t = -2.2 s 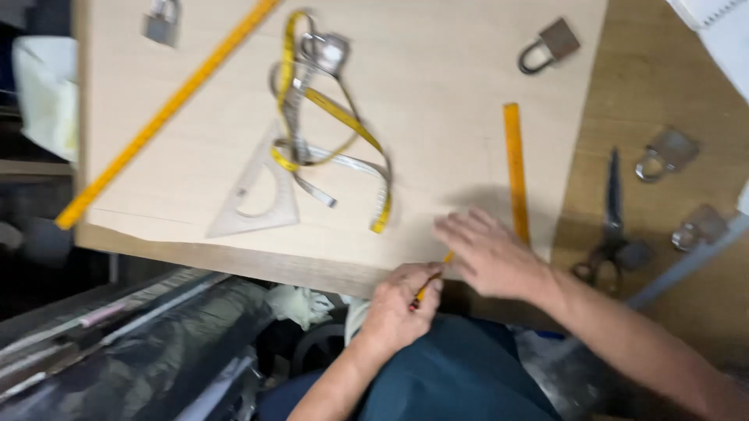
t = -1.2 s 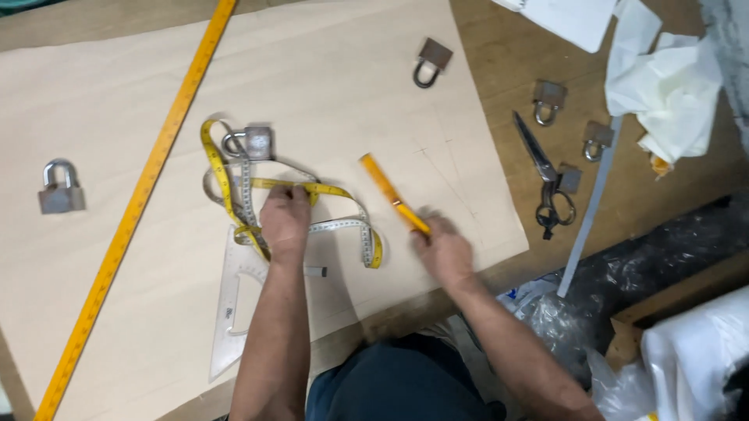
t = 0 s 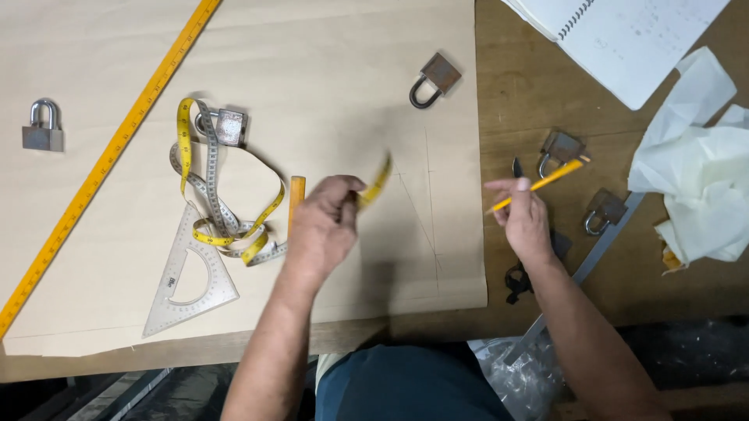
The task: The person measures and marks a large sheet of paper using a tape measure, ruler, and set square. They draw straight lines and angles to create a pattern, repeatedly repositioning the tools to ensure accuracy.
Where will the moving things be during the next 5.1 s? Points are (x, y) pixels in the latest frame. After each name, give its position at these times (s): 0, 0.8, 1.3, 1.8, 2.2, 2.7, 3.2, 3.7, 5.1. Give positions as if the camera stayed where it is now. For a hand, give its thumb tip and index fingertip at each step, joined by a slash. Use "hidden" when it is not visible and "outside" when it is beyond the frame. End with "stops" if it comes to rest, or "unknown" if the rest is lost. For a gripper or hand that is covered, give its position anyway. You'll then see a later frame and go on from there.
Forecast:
yellow pencil: (537, 185) (428, 215) (473, 192) (493, 188) (478, 179) (481, 178) (477, 175) (512, 263) (516, 262)
yellow and white tape measure: (240, 205) (253, 210) (250, 210) (248, 207) (245, 207) (246, 204) (247, 204) (256, 219) (260, 223)
left hand: (349, 201)/(364, 187) (375, 200)/(374, 195) (386, 180)/(376, 188) (371, 183)/(362, 190) (370, 185)/(363, 191) (372, 184)/(363, 191) (372, 185)/(363, 191) (401, 242)/(393, 248) (411, 261)/(400, 268)
right hand: (525, 182)/(489, 189) (417, 185)/(412, 167) (457, 170)/(448, 151) (471, 173)/(460, 160) (461, 172)/(452, 163) (462, 171)/(453, 164) (456, 168)/(449, 165) (492, 249)/(482, 239) (492, 248)/(483, 239)

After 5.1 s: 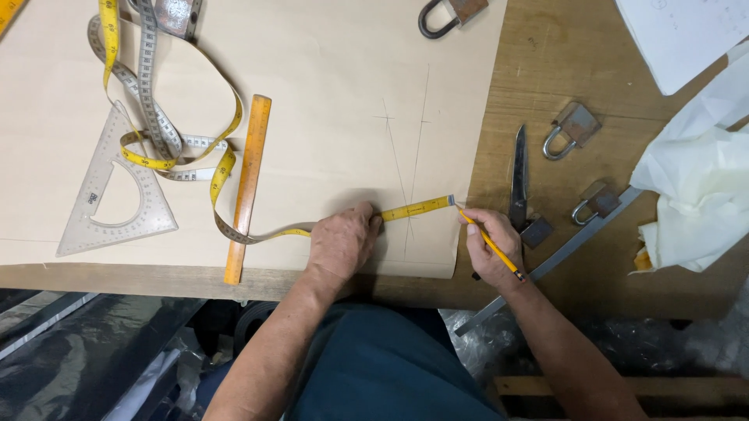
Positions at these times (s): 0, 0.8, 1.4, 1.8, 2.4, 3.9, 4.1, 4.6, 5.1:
yellow pencil: (490, 243) (491, 241) (497, 226) (504, 227) (449, 228) (388, 254) (390, 257) (396, 253) (399, 252)
short orange ruler: (247, 189) (247, 189) (247, 189) (275, 186) (393, 195) (459, 162) stops
yellow and white tape measure: (199, 150) (201, 145) (156, 110) (173, 120) (192, 139) stops
left hand: (379, 222)/(365, 227) (378, 221)/(365, 227) (223, 197)/(207, 200) (292, 220)/(267, 204) (367, 224)/(352, 182) (399, 262)/(401, 245) (401, 264)/(404, 245) (400, 263)/(406, 240) (406, 262)/(409, 238)
right hand: (469, 224)/(462, 213) (470, 223)/(462, 213) (497, 207)/(493, 186) (500, 206)/(497, 183) (431, 213)/(430, 186) (463, 219)/(453, 133) stops

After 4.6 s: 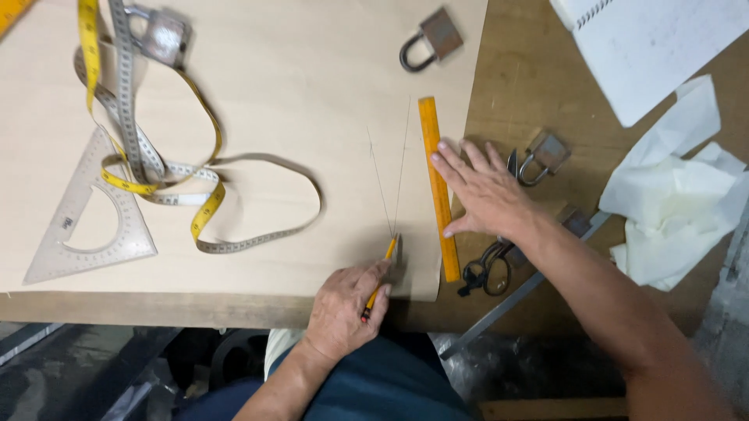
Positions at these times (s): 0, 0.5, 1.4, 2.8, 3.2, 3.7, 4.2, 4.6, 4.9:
yellow pencil: (380, 276) (384, 274) (385, 266) (434, 239) (393, 319) (309, 325) (322, 353) (390, 326) (397, 331)
short orange ruler: (439, 189) (439, 190) (436, 186) (434, 183) (439, 186) (453, 196) (387, 268) (399, 271) (403, 260)
left hand: (385, 286)/(390, 263) (390, 285)/(393, 260) (394, 277)/(396, 254) (437, 267)/(438, 249) (395, 329)/(404, 309) (309, 334)/(318, 312) (326, 369)/(335, 346) (374, 283)/(395, 255) (379, 262)/(406, 240)
right hand: (443, 240)/(434, 153) (444, 240)/(434, 155) (448, 239)/(433, 156) (446, 234)/(432, 155) (430, 216)/(433, 151) (455, 187)/(458, 192) (368, 340)/(372, 322) (370, 314)/(392, 295) (387, 315)/(397, 298)

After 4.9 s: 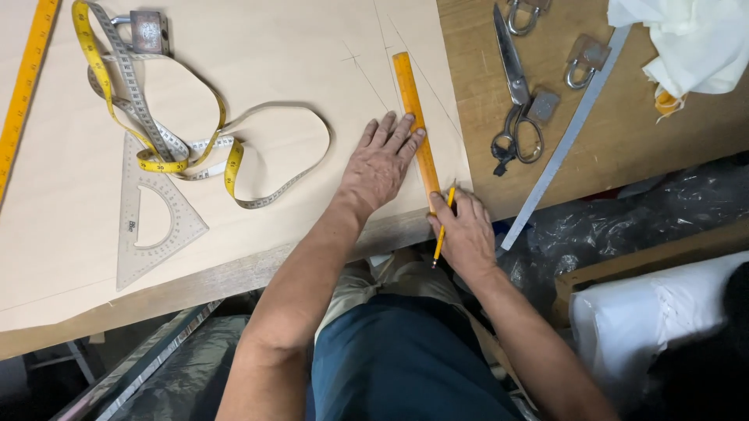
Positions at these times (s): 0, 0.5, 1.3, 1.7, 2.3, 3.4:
yellow pencil: (445, 226) (443, 227) (443, 228) (443, 227) (461, 173) (423, 267)
short orange ruler: (419, 140) (415, 138) (415, 139) (413, 141) (415, 147) (339, 163)
left hand: (402, 164)/(420, 134) (395, 163)/(416, 135) (410, 165)/(418, 136) (428, 185)/(417, 135) (427, 186)/(416, 136) (356, 201)/(343, 147)
right hand: (429, 216)/(432, 193) (427, 221)/(428, 196) (428, 223)/(430, 198) (427, 223)/(429, 198) (451, 165)/(438, 149) (418, 269)/(416, 278)

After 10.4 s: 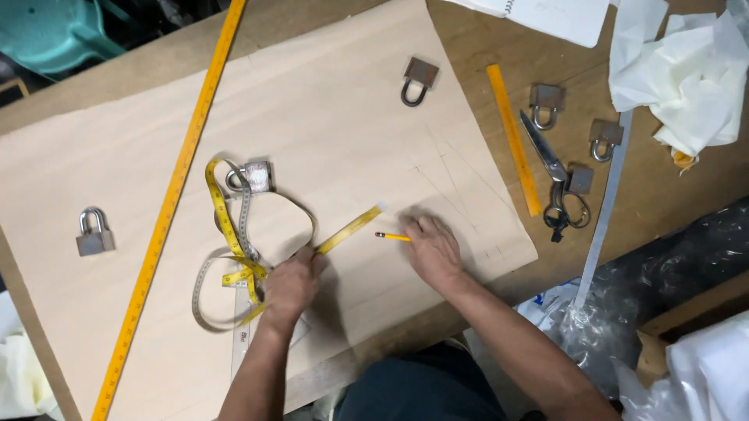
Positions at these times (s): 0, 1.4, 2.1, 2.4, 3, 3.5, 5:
yellow pencil: (396, 237) (395, 202) (367, 230) (347, 240) (342, 243) (374, 262) (354, 329)
yellow and white tape measure: (258, 240) (255, 235) (247, 237) (247, 237) (245, 239) (246, 238) (233, 255)
clear plastic set square: (255, 333) (255, 333) (255, 333) (255, 333) (255, 333) (255, 333) (306, 322)
left hand: (321, 259)/(313, 265) (263, 240)/(258, 239) (267, 237)/(262, 238) (266, 237)/(263, 239) (265, 236)/(261, 240) (260, 248)/(259, 241) (243, 264)/(239, 259)
right hand: (408, 239)/(405, 228) (412, 206)/(407, 184) (355, 224)/(344, 221) (337, 236)/(325, 228) (331, 237)/(320, 228) (361, 254)/(349, 245) (340, 336)/(325, 310)

